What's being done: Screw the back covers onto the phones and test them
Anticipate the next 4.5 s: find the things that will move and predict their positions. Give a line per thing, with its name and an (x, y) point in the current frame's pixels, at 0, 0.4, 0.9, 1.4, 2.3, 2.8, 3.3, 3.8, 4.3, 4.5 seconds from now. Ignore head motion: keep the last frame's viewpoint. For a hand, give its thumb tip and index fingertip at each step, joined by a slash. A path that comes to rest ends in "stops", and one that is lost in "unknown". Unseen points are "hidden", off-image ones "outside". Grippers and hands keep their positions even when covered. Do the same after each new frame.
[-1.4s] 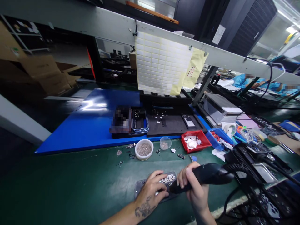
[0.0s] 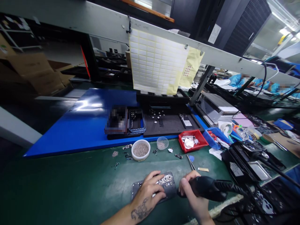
black corded electric screwdriver: (203, 187) (210, 188) (200, 181) (194, 182) (196, 192) (202, 185) (212, 186) (230, 191) (211, 183) (201, 179)
dark phone with white battery label: (154, 189) (154, 190) (153, 191) (153, 190) (153, 190) (153, 191) (154, 192) (160, 195) (157, 193) (160, 192)
left hand: (163, 195)/(165, 196) (163, 194)/(166, 197) (164, 197)/(166, 197) (161, 191)/(166, 194) (164, 198)/(165, 198) (164, 199)/(166, 198) (165, 183)/(166, 186) (162, 144)/(163, 148) (133, 218)/(142, 181) (139, 212)/(145, 180)
right hand: (182, 179)/(186, 186) (191, 177)/(192, 184) (185, 173)/(185, 180) (176, 177)/(179, 182) (173, 183)/(176, 190) (184, 177)/(185, 184) (196, 175)/(197, 182) (209, 180)/(210, 187) (193, 175)/(194, 179) (180, 172)/(183, 174)

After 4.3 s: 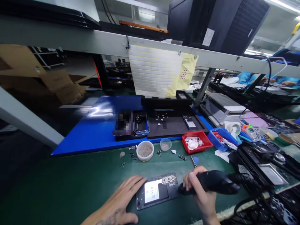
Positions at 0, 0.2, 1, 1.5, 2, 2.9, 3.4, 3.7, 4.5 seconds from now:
black corded electric screwdriver: (209, 182) (199, 178) (167, 158) (168, 158) (166, 159) (162, 160) (162, 161) (161, 161) (165, 162)
dark phone with white battery label: (157, 191) (161, 190) (167, 186) (166, 186) stops
left hand: (138, 214)/(145, 179) (143, 209)/(149, 179) (153, 196)/(152, 177) (149, 185)/(150, 180) (151, 190)/(151, 180) (148, 182)/(151, 183) (150, 184)/(151, 184) (147, 181)/(151, 182) (147, 180)/(152, 179)
right hand: (191, 174)/(193, 178) (179, 171)/(182, 173) (154, 155)/(158, 158) (153, 157)/(157, 159) (151, 158)/(155, 161) (147, 158)/(151, 161) (146, 160)/(150, 162) (146, 160)/(151, 162) (149, 160)/(153, 163)

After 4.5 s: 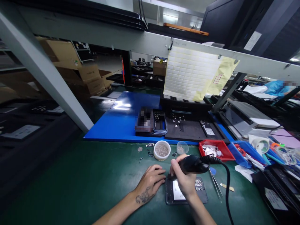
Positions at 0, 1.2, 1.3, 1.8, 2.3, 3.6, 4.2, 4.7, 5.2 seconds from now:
black corded electric screwdriver: (189, 166) (191, 164) (192, 165) (188, 165) (186, 174) (196, 170) (195, 171) (194, 173) (192, 175)
left hand: (164, 179)/(168, 179) (165, 181)/(169, 179) (164, 182)/(169, 182) (165, 184)/(167, 185) (166, 181)/(169, 184) (165, 185)/(166, 187) (163, 182)/(168, 184) (166, 185)/(169, 189) (167, 186)/(166, 190)
right hand: (172, 161)/(175, 164) (177, 159)/(179, 163) (178, 159)/(180, 163) (172, 162)/(175, 167) (167, 171)/(170, 175) (181, 164)/(183, 168) (179, 167)/(182, 171) (178, 168)/(181, 172) (174, 171)/(177, 174)

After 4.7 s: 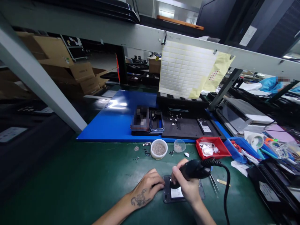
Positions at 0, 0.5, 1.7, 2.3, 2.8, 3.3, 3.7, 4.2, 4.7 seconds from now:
black corded electric screwdriver: (191, 171) (189, 173) (197, 178) (192, 175) (191, 181) (192, 186) (193, 184) (194, 181) (195, 185)
left hand: (163, 184)/(166, 187) (164, 185)/(163, 189) (168, 192)/(165, 192) (165, 187)/(166, 191) (165, 188)/(168, 190) (166, 190)/(166, 195) (167, 195)/(168, 196) (168, 194)/(167, 195) (165, 191)/(167, 193)
right hand: (174, 167)/(178, 171) (171, 170)/(174, 173) (177, 172)/(181, 176) (174, 171)/(178, 176) (171, 177)/(175, 180) (169, 180)/(173, 185) (172, 178)/(176, 184) (176, 174)/(179, 177) (177, 181)/(180, 186)

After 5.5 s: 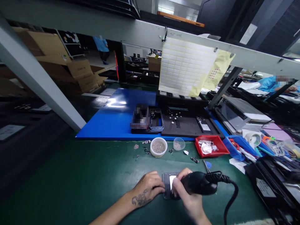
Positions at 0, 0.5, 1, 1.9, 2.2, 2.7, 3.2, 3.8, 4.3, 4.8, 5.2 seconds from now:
black corded electric screwdriver: (195, 184) (195, 193) (195, 190) (196, 184) (195, 185) (202, 186) (198, 182) (191, 184) (191, 185) stops
left hand: (167, 190)/(166, 191) (166, 188)/(166, 192) (166, 189)/(167, 192) (168, 196)/(166, 195) (167, 195)/(166, 195) (168, 195)/(166, 194) (167, 193)/(167, 195) (167, 193)/(166, 195) (166, 192)/(163, 196) (167, 195)/(167, 196) (167, 195)/(167, 197)
right hand: (176, 178)/(178, 185) (171, 184)/(174, 190) unknown

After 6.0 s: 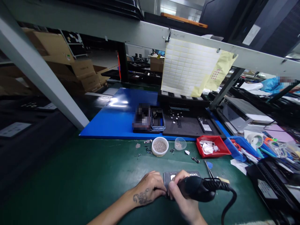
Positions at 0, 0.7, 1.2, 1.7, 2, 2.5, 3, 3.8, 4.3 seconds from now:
black corded electric screwdriver: (194, 189) (200, 187) (228, 190) (237, 208) (238, 208) (258, 202) (227, 188) (221, 190) (227, 193)
dark phone with white battery label: (184, 185) (184, 185) (183, 185) (185, 184) (185, 184) (177, 187) (171, 188) stops
left hand: (168, 192)/(165, 196) (167, 195)/(168, 195) (166, 186)/(169, 187) (180, 140)/(182, 143) (185, 153)/(179, 157) (177, 200)/(188, 179) (184, 206)/(191, 180) (184, 208)/(191, 181) (186, 200)/(193, 184)
right hand: (171, 182)/(175, 188) (177, 179)/(181, 184) (209, 180)/(210, 188) (235, 197)/(233, 205) (234, 196)/(232, 205) (240, 190)/(240, 195) (208, 177)/(211, 181) (199, 178)/(202, 184) (204, 180)/(207, 186)

